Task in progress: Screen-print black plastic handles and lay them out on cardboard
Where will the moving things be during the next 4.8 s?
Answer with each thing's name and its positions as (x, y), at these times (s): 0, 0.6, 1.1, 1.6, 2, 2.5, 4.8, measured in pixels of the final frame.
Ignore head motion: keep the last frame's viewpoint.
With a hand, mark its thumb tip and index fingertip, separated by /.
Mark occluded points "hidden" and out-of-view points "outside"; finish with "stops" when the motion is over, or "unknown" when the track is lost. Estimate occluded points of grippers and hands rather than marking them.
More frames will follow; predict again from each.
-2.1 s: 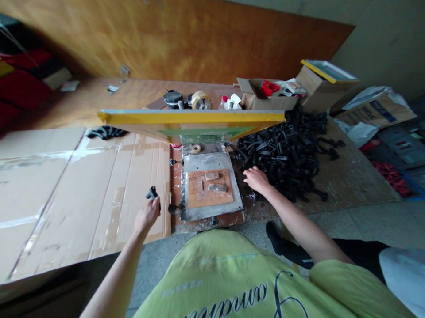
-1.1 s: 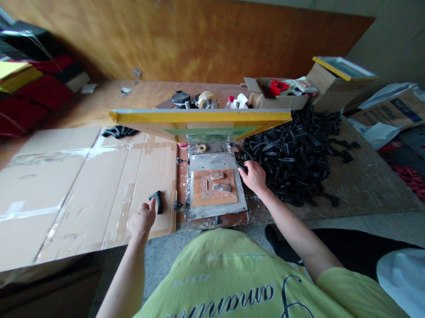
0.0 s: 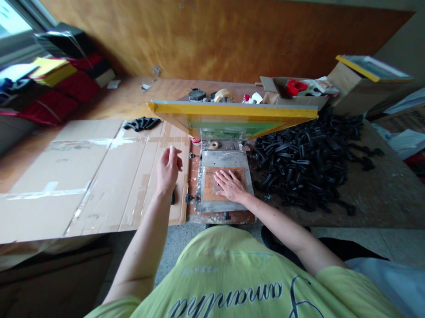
yellow-edged screen printing frame: (229, 121) (229, 121) (230, 120) (227, 171) (223, 179) (222, 179) (233, 120)
ink-covered squeegee: hidden hidden hidden (224, 141) (222, 160) (221, 167) hidden
black plastic handle: hidden (229, 177) (229, 178) hidden hidden hidden (164, 191)
left hand: (173, 147)/(181, 153) (164, 125)/(177, 127) (165, 118)/(179, 123) (178, 161)/(190, 165) (200, 188)/(194, 180) (199, 188)/(197, 182) (168, 194)/(165, 199)
right hand: (216, 193)/(213, 177) (217, 198)/(215, 183) (215, 199)/(212, 188) (263, 160)/(260, 156) (226, 162)/(224, 152) (228, 172)/(228, 174) (257, 178)/(256, 176)

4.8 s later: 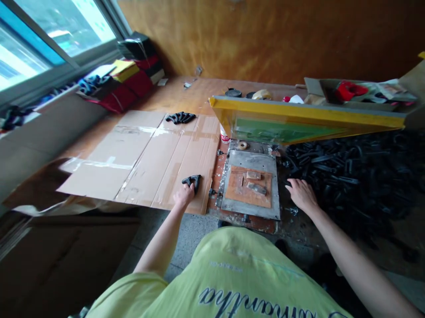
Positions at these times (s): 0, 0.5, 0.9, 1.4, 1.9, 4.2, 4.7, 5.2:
yellow-edged screen printing frame: (282, 122) (282, 122) (261, 163) (248, 182) (248, 181) (272, 121) (257, 173) (249, 181)
ink-covered squeegee: hidden hidden (260, 137) (251, 165) (252, 177) hidden (257, 143) (250, 174)
black plastic handle: hidden (249, 181) hidden hidden hidden (184, 185) stops
left hand: (194, 185)/(190, 189) (205, 133)/(212, 139) (210, 147)/(224, 153) (223, 188)/(220, 179) (223, 188)/(220, 180) (198, 158)/(201, 164) (216, 160)/(224, 163) (223, 187)/(220, 179)
right hand: (286, 187)/(284, 185) (253, 183)/(246, 179) unknown

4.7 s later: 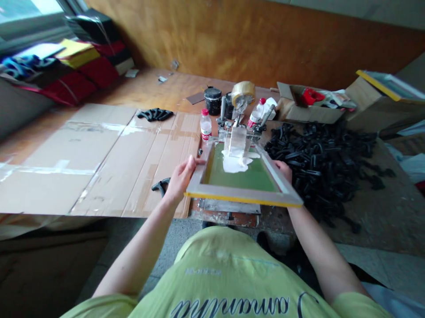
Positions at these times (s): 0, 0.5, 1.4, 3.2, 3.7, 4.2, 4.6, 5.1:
yellow-edged screen printing frame: (239, 170) (231, 179) (235, 178) (253, 121) (238, 174) (231, 178) (231, 178) (234, 179)
ink-covered squeegee: (238, 141) (231, 172) (238, 146) (238, 146) (238, 146) (232, 172) (232, 177) (244, 117)
left hand: (196, 159)/(205, 162) (205, 186)/(202, 178) (196, 168)/(203, 167) unknown
right hand: (267, 162)/(264, 160) (235, 176)/(233, 177) (254, 143)/(257, 133) (240, 177)/(237, 175) (262, 166)/(259, 164) (235, 177)/(233, 178) (236, 181)/(233, 181) (250, 144)/(253, 133)

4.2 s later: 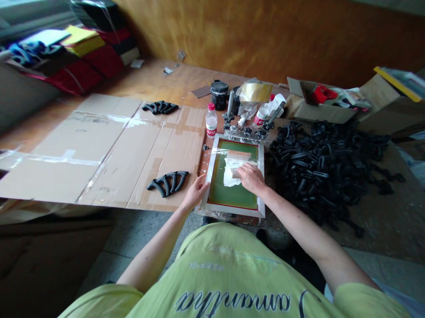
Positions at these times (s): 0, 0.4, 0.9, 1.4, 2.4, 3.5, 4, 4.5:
yellow-edged screen printing frame: (235, 176) (235, 176) (240, 177) (264, 120) stops
ink-covered squeegee: (238, 170) (237, 175) (253, 114) stops
black plastic handle: (182, 179) (182, 179) (182, 179) (182, 179) (182, 179) (170, 138) (166, 119) (169, 122)
black plastic handle: (174, 180) (174, 180) (174, 180) (174, 180) (174, 180) (161, 136) (159, 116) (163, 121)
black plastic handle: (166, 183) (166, 183) (166, 183) (166, 183) (166, 183) (154, 136) (152, 114) (157, 120)
black plastic handle: (157, 186) (157, 186) (157, 186) (157, 186) (157, 186) (143, 134) (144, 113) (151, 121)
black plastic handle: hidden hidden hidden (237, 175) (149, 190) (138, 139) (138, 117) (143, 122)
left hand: (209, 183)/(206, 176) (209, 183)/(206, 177) (204, 169)/(207, 166) (218, 148)/(223, 150) (157, 188)/(157, 197) (167, 147)/(162, 144) (167, 128)/(160, 121) (171, 164)/(164, 159)
right hand: (240, 175)/(238, 176) (241, 179)/(238, 179) (257, 142)/(261, 131) (242, 177)/(246, 178) (293, 194)/(286, 196) unknown

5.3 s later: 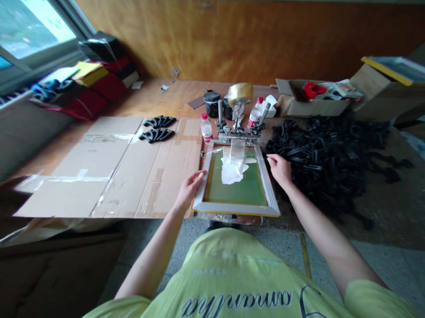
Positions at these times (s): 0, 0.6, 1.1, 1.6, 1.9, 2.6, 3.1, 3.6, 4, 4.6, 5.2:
yellow-edged screen printing frame: (235, 178) (232, 178) (231, 177) (244, 140) (241, 121) (241, 121) (241, 121) (241, 121) (241, 121) (235, 177) (233, 178)
ink-covered squeegee: (237, 150) (234, 185) (232, 177) (234, 124) (234, 124) (234, 124) (234, 124) (234, 124) (234, 124) (234, 124) (230, 185)
black plastic handle: hidden hidden hidden (237, 179) (234, 175) (181, 186) stops
left hand: (203, 174)/(205, 171) (209, 185)/(207, 178) (209, 185)/(207, 178) (186, 134)/(202, 135) (215, 163)/(221, 169) (188, 191)/(181, 198) (195, 172)/(189, 181) (199, 154)/(199, 163) (192, 129)/(197, 135) (199, 169)/(206, 171) (209, 183)/(206, 178)
right hand: (262, 160)/(261, 157) (238, 184)/(234, 185) (231, 181)/(228, 177) (254, 163)/(257, 163) (238, 178)/(240, 181) (284, 184)/(281, 186) (285, 185)/(281, 186) (281, 188)/(274, 187) (249, 177)/(246, 176) (264, 167)/(259, 164) (239, 185)/(235, 187)

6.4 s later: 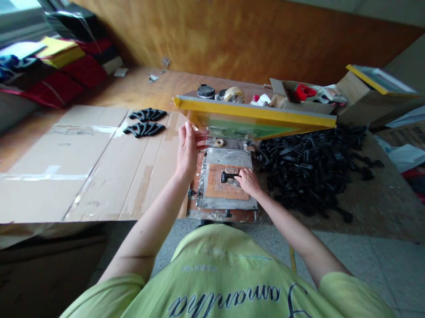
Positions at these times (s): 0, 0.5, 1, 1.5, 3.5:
yellow-edged screen printing frame: (246, 119) (241, 114) (241, 114) (236, 165) (244, 117)
black plastic handle: (230, 176) (179, 182) (169, 192) stops
black plastic handle: hidden hidden (245, 177) hidden (229, 174)
left hand: (190, 129)/(202, 131) (178, 187)/(177, 193) unknown
right hand: (236, 177)/(239, 178) (260, 182)/(256, 184) (252, 180)/(247, 173) (246, 170)/(245, 170) (234, 176)/(236, 177)

